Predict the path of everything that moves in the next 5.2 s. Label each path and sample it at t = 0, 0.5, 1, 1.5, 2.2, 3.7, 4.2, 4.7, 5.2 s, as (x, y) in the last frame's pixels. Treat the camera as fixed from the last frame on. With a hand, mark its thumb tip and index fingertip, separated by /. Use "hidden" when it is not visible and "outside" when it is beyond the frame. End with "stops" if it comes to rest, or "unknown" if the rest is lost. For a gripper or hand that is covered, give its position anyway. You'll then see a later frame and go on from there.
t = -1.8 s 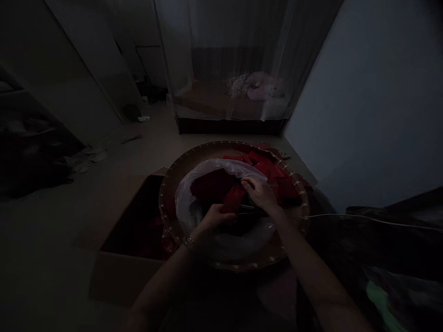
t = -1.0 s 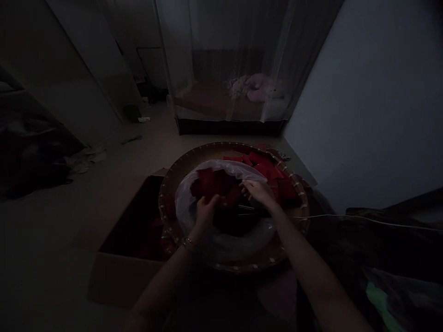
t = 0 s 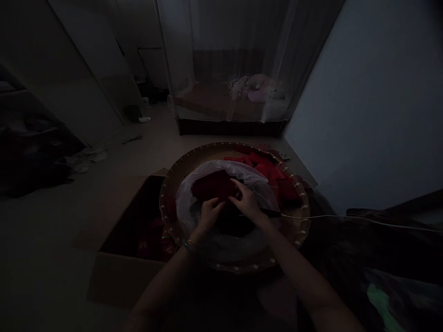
red foil packet: (224, 195) (223, 198) (229, 197) (234, 201) (227, 202) (220, 201) stops
left hand: (226, 203)/(226, 205) (227, 203)/(227, 205) (223, 200)/(224, 197) (225, 203)/(225, 192) (225, 211)/(227, 199) (222, 207)/(220, 195) stops
right hand: (229, 197)/(230, 181) (232, 195)/(227, 189) (237, 196)/(236, 193) (236, 204)/(233, 203) (233, 195)/(230, 202) (236, 195)/(233, 189) (242, 190)/(241, 183) (238, 186)/(239, 183) (248, 185)/(239, 182)

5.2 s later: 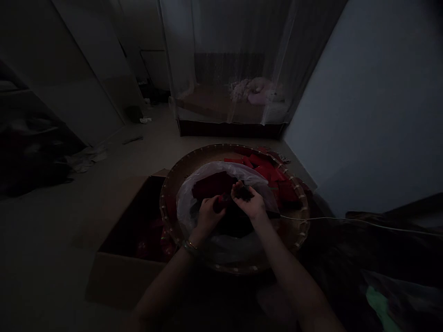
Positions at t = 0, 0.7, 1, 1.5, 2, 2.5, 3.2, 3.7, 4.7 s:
handful of dark tea leaves: (243, 194) (236, 194) (229, 197) hidden hidden hidden hidden hidden hidden
right hand: (248, 186)/(239, 184) (245, 182)/(235, 181) (244, 183)/(230, 182) (229, 201)/(225, 194) (232, 200)/(224, 199) (231, 203)/(226, 198) (226, 198)/(226, 200) (230, 197)/(227, 199) (227, 199)/(230, 194)

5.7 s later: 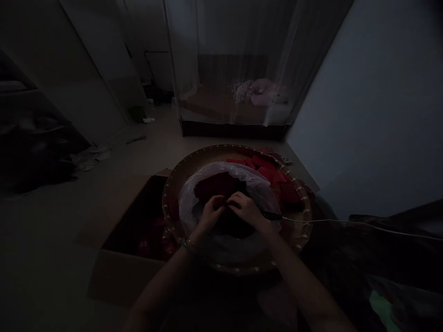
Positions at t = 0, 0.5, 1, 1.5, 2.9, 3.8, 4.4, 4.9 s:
black corded heat sealer: (269, 216) (269, 216) (269, 216) (269, 216) (269, 216) (269, 216) (269, 216) (258, 212)
left hand: (224, 208)/(225, 199) (220, 206)/(224, 203) (221, 203)/(220, 209) (218, 210)/(222, 209) (219, 207)/(224, 202) (230, 203)/(230, 205) (236, 214)/(235, 210) (234, 212)/(232, 210)
right hand: (230, 205)/(226, 204) (229, 209)/(226, 206) (231, 204)/(230, 204) (232, 214)/(229, 211) (229, 205)/(224, 204) (233, 202)/(234, 204) (231, 203)/(233, 205) (255, 222)/(248, 207)

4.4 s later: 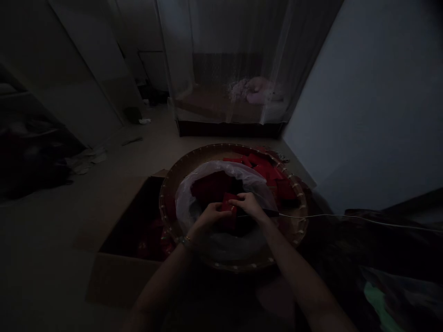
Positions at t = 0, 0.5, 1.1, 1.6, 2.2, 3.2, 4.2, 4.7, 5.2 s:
red foil packet: (229, 209) (225, 205) (230, 208) (234, 216) (235, 214) (234, 213) (232, 205) (237, 210) (238, 213)
black corded heat sealer: (269, 213) (255, 210) (257, 200) (249, 200) (250, 198) (250, 199) (256, 197) (257, 212) (257, 212)
left hand: (233, 213)/(232, 209) (231, 210)/(229, 208) (235, 217)/(233, 211) (238, 222)/(238, 216) (236, 231)/(236, 225) (236, 230)/(237, 222) (233, 221)/(233, 216) (235, 227)/(236, 221) (235, 227)/(236, 224)
right hand: (228, 202)/(230, 204) (253, 220)/(246, 205) (252, 208)/(250, 195) (242, 206)/(240, 200) (243, 202)/(242, 198) (244, 203)/(243, 198) (249, 201)/(249, 195) (239, 190)/(238, 195) (238, 192)/(243, 201)

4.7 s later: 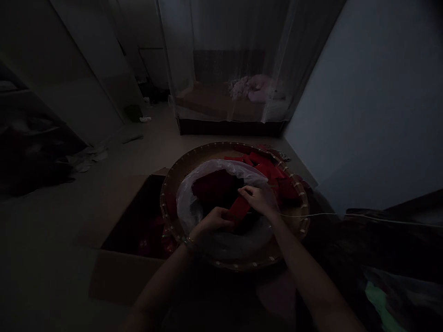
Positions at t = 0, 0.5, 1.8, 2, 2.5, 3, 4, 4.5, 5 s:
red foil packet: hidden hidden hidden (227, 191) (226, 197) (226, 199) (230, 198) (225, 202) (228, 205)
left hand: (237, 226)/(237, 220) (236, 226)/(237, 223) (210, 193)/(208, 188) (221, 199)/(216, 187) (222, 199)/(222, 196) (221, 199)/(221, 196) (221, 198)/(223, 194) (214, 193)/(222, 193) (221, 210)/(225, 199)
right hand: (241, 189)/(240, 194) (240, 191)/(244, 200) (226, 193)/(224, 191) (235, 188)/(233, 186) (234, 194)/(231, 182) (234, 195)/(230, 185) (233, 200)/(231, 196) (232, 198)/(222, 202) (231, 200)/(226, 206)

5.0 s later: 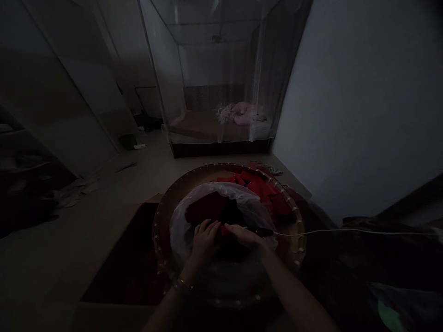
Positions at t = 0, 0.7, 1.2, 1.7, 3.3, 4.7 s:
red foil packet: (224, 230) (224, 228) (218, 229) (213, 227) (213, 223) (215, 227)
left hand: (218, 236)/(221, 223) (217, 237)/(219, 223) (217, 235)/(217, 221) (214, 232)/(210, 218) (214, 230)/(207, 213) (218, 235)/(213, 215)
right hand: (226, 224)/(222, 231) (228, 220)/(223, 227) (229, 220)/(223, 222) (226, 225)/(223, 211) (228, 209)/(224, 206) (237, 208)/(232, 204)

